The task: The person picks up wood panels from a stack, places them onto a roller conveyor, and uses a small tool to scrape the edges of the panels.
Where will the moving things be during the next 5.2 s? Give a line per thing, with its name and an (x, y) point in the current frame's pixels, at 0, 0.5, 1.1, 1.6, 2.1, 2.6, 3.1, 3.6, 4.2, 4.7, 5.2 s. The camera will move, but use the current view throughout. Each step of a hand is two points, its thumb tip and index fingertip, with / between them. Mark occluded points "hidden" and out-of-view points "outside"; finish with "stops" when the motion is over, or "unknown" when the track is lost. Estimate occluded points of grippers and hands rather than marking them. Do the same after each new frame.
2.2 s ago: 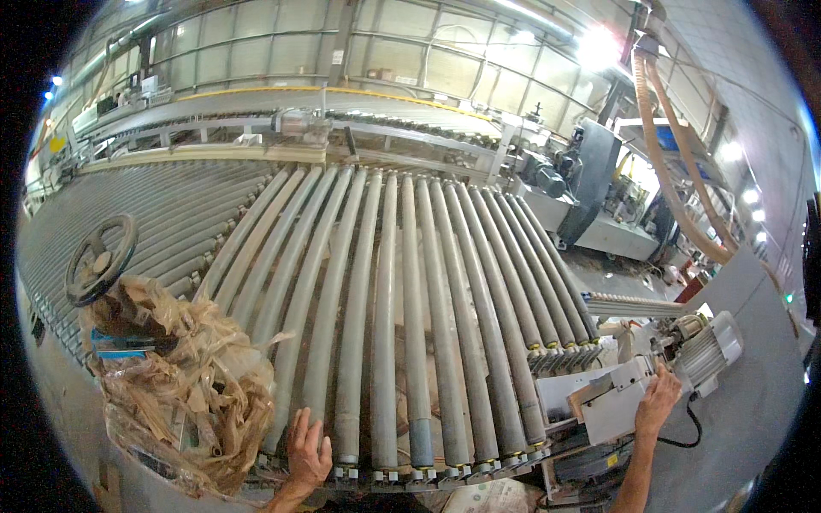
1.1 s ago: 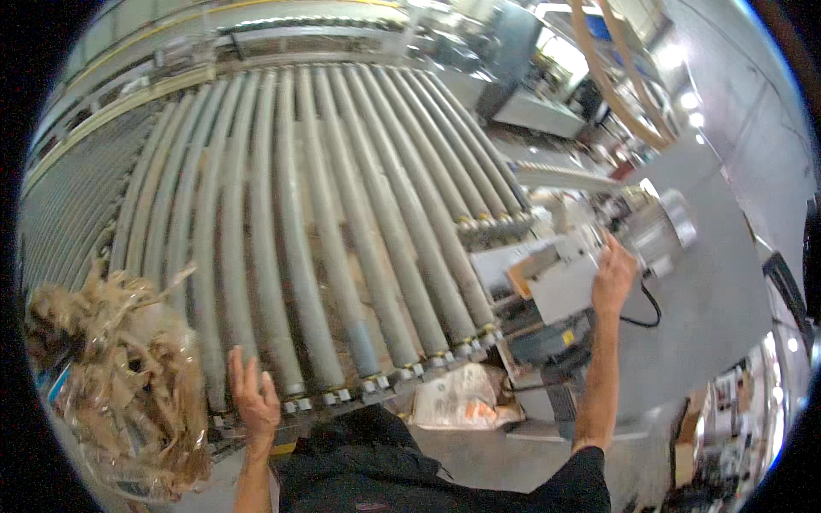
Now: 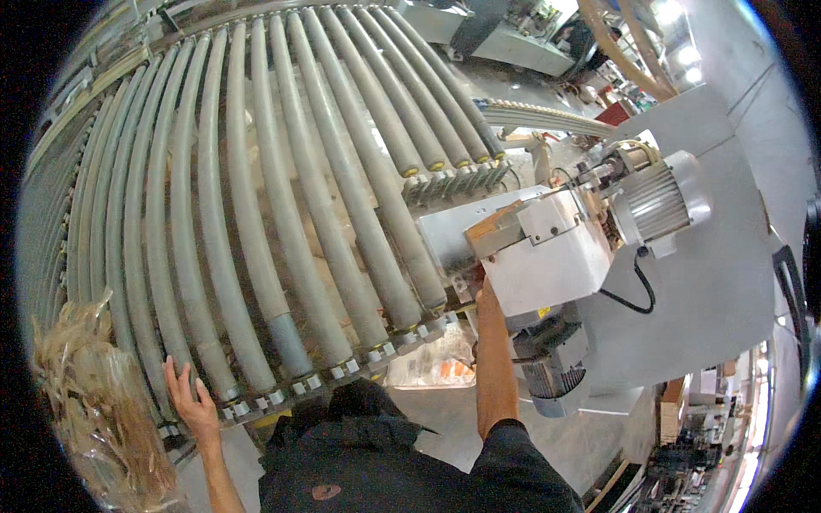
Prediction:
wood-grain panel: (488, 233) (372, 281) (277, 331) (249, 331) (283, 369) (251, 326) (242, 330) (234, 331) (234, 331) (234, 331) hidden
wood-grain panel: hidden hidden hidden hidden (476, 235) (476, 235) (470, 232) (351, 329) (264, 371) (252, 384) (225, 343)
left hand: (196, 380)/(184, 364) (296, 328)/(304, 310) (271, 372)/(274, 350) (254, 368)/(256, 349) (237, 361)/(235, 342) (211, 339)/(212, 325) (204, 341)/(203, 345) (224, 325)/(222, 303) (233, 322)/(233, 327) (207, 346)/(221, 359) (183, 340)/(172, 336)
right hand: (488, 257)/(484, 256) (389, 338)/(380, 330) (293, 254)/(292, 250) (281, 364)/(273, 339) (318, 331)/(313, 328) (498, 255)/(495, 252) (477, 249)/(474, 247) (402, 345)/(389, 341) (328, 334)/(328, 331) (285, 356)/(284, 338) (266, 286)/(270, 275)

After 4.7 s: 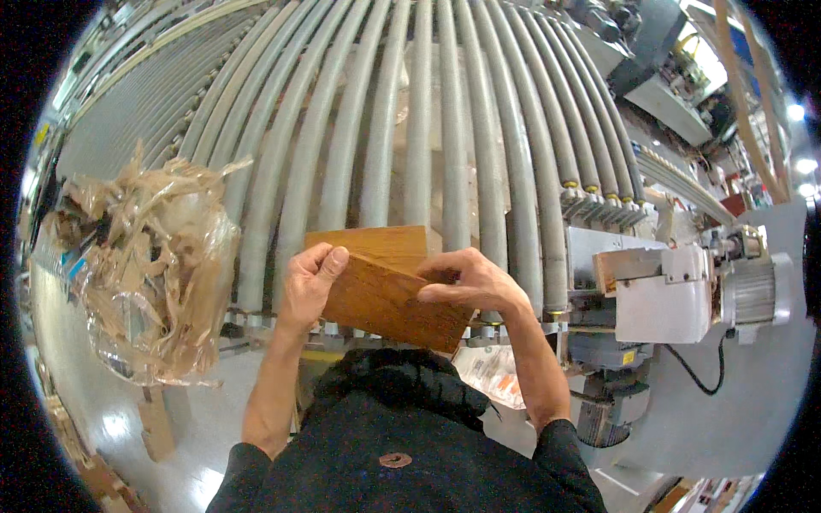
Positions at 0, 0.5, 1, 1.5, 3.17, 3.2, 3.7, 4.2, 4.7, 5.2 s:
wood-grain panel: (393, 301) (363, 256) (373, 255) (373, 255) hidden hidden hidden hidden hidden hidden
wood-grain panel: (607, 273) (607, 273) (607, 273) (586, 288) (364, 259) (364, 258) (370, 253) (360, 246) stops
wood-grain panel: hidden hidden hidden hidden (615, 267) (615, 267) (615, 267) (611, 265) (530, 282) (446, 301)
left hand: (345, 250)/(347, 269) (307, 237)/(294, 230) (281, 259)/(277, 243) (427, 286)/(428, 265) (315, 270)/(289, 250) (316, 270)/(291, 250) (325, 259)/(299, 235) (295, 260)/(282, 241) (415, 290)/(406, 250) (435, 318)/(429, 290)
right hand: (422, 293)/(423, 277) (421, 225)/(426, 218) (602, 308)/(602, 305) (581, 320)/(574, 321) (421, 225)/(426, 198) (423, 233)/(432, 203) (401, 272)/(435, 239) (610, 290)/(603, 291) (536, 334)/(528, 323) (482, 251)/(471, 248)

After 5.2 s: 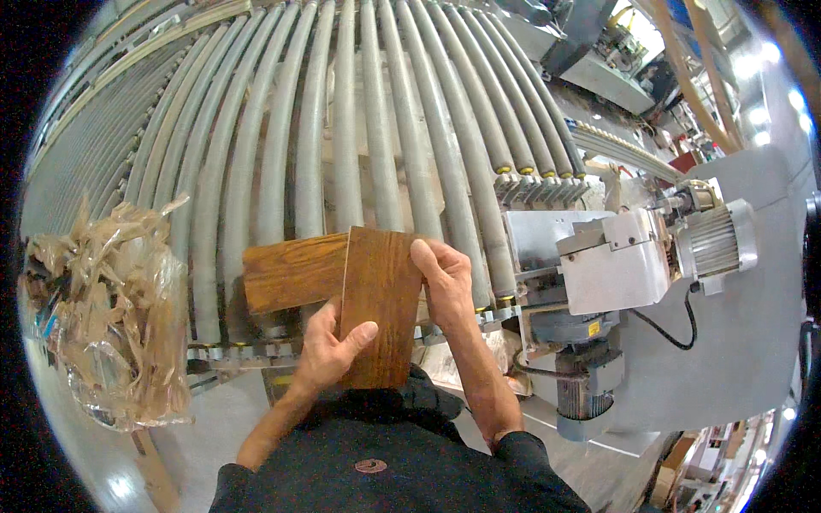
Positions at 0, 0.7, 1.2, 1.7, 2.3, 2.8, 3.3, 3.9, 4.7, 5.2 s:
wood-grain panel: (381, 305) (302, 332) (304, 322) (316, 319) (296, 319) (284, 297) (288, 301) (296, 296) (297, 287) (298, 287)
small blue and black scraper: (47, 317) (47, 317) (47, 317) (47, 317) (47, 317) (57, 343) (286, 289) hidden hidden hidden
left hand: (375, 323)/(367, 297) (273, 308)/(264, 285) (262, 281)/(272, 290) (264, 274)/(275, 280) unknown
right hand: (413, 251)/(403, 249) (351, 293)/(349, 289) (357, 278)/(356, 281) (373, 283)/(361, 270) (376, 283)/(356, 268) (351, 287)/(344, 269) (343, 299)/(342, 278) (347, 301)/(347, 280) (346, 294)/(346, 272) (346, 289)/(346, 270)

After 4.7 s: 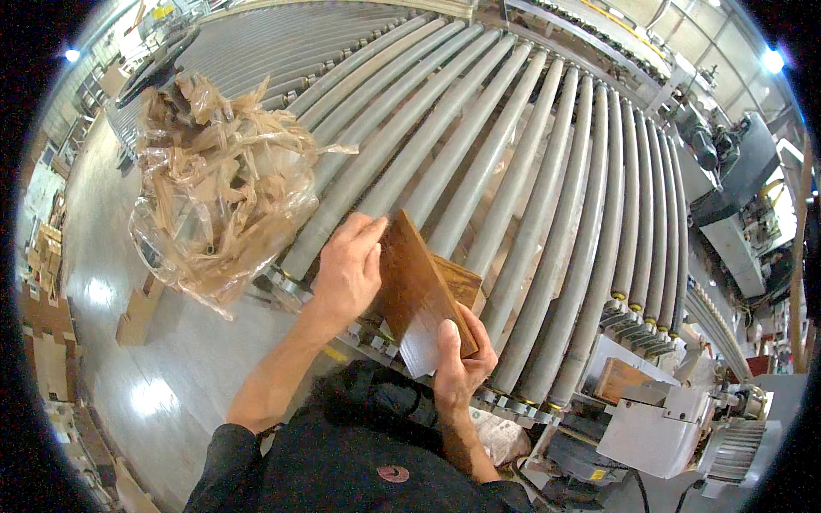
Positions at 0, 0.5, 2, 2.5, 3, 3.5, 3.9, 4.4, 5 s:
wood-grain panel: (421, 292) (422, 292) (435, 292) (403, 301) (409, 276) (410, 267) stops
wood-grain panel: (621, 381) (621, 381) (621, 381) (621, 381) (621, 381) (584, 356) (519, 327) (466, 318) (448, 300)
small blue and black scraper: hidden hidden (162, 181) (147, 192) stops
left hand: (380, 247)/(386, 223) (382, 245)/(388, 218) (181, 195)/(172, 164) (371, 234)/(379, 250) (365, 212)/(369, 221) (366, 217)/(365, 202) (457, 337)/(459, 308) (411, 303)/(413, 279) (397, 349)/(411, 329)
right hand: (449, 322)/(458, 304) (452, 319)/(460, 302) (504, 293)/(493, 291) (480, 288)/(462, 289) (554, 399)/(587, 366) (552, 390)/(587, 347) (452, 376)/(502, 315) (510, 344)/(511, 330) (493, 297)/(498, 278)

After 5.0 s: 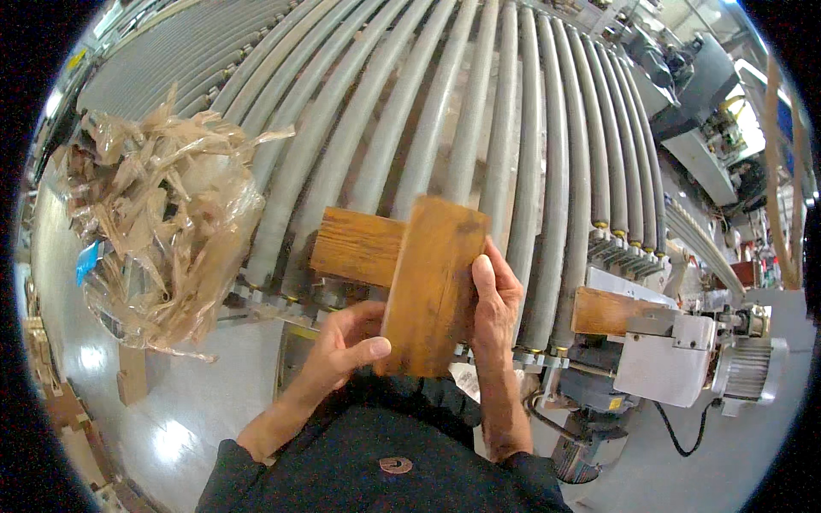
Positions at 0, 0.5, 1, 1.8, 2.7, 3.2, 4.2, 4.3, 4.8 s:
wood-grain panel: (434, 286) (379, 281) (380, 257) stops
wood-grain panel: (608, 313) (608, 313) (608, 313) (608, 313) (552, 346) (531, 351) (493, 348) (486, 354) (499, 367)
wood-grain panel: hidden hidden hidden (625, 304) (625, 304) (625, 304) (589, 319) (579, 332) (560, 327)
left hand: (390, 343)/(397, 315) (367, 313)/(364, 296) (315, 232)/(295, 206) (321, 242)/(306, 209) (544, 353)/(534, 350) (519, 362)/(513, 354) (457, 355)/(460, 324) (456, 351)/(461, 323) (482, 342)/(489, 329)
right hand: (475, 259)/(475, 235) (427, 276)/(421, 269) (440, 241)/(453, 215) (551, 321)/(574, 307) (581, 337)/(582, 328) (573, 322)/(563, 320) (592, 333)/(591, 332) (590, 348)/(589, 340) (535, 381)/(520, 368)

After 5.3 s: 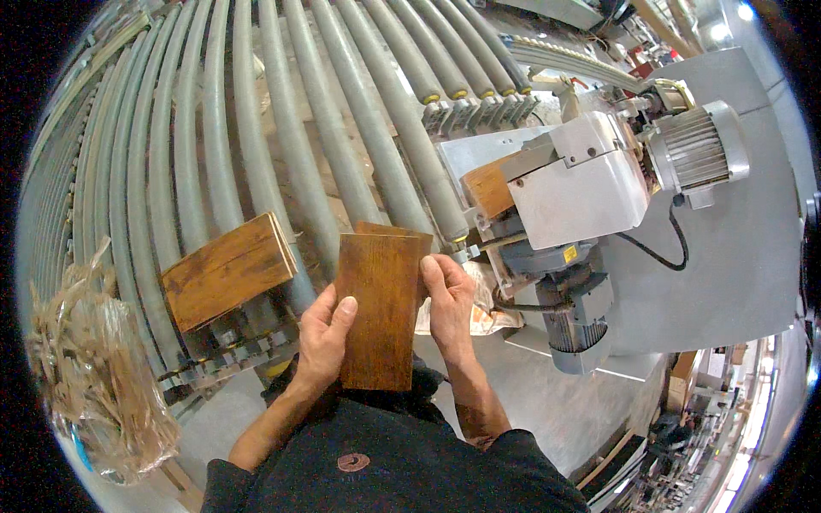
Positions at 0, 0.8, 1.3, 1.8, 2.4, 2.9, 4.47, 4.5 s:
wood-grain panel: (377, 312) (373, 311) (231, 270) outside (327, 5) (327, 27) (334, 46) (333, 46)
wood-grain panel: (405, 233) (378, 229) (247, 217) (286, 40) outside outside outside outside
wood-grain panel: (489, 189) (489, 189) (471, 183) (479, 200) (476, 217) (399, 165) stops
left hand: (352, 297)/(359, 277) (351, 298)/(355, 271) (188, 292)/(198, 270) outside outside (307, 17)/(318, 8) (329, 48)/(335, 29) (329, 49)/(336, 30)
right hand: (424, 262)/(415, 262) (419, 250)/(408, 254) (471, 235)/(470, 231) (468, 240)/(489, 239) (463, 258)/(482, 258) (373, 103)/(404, 91) (376, 16)/(385, 15) (379, 15)/(384, 16)

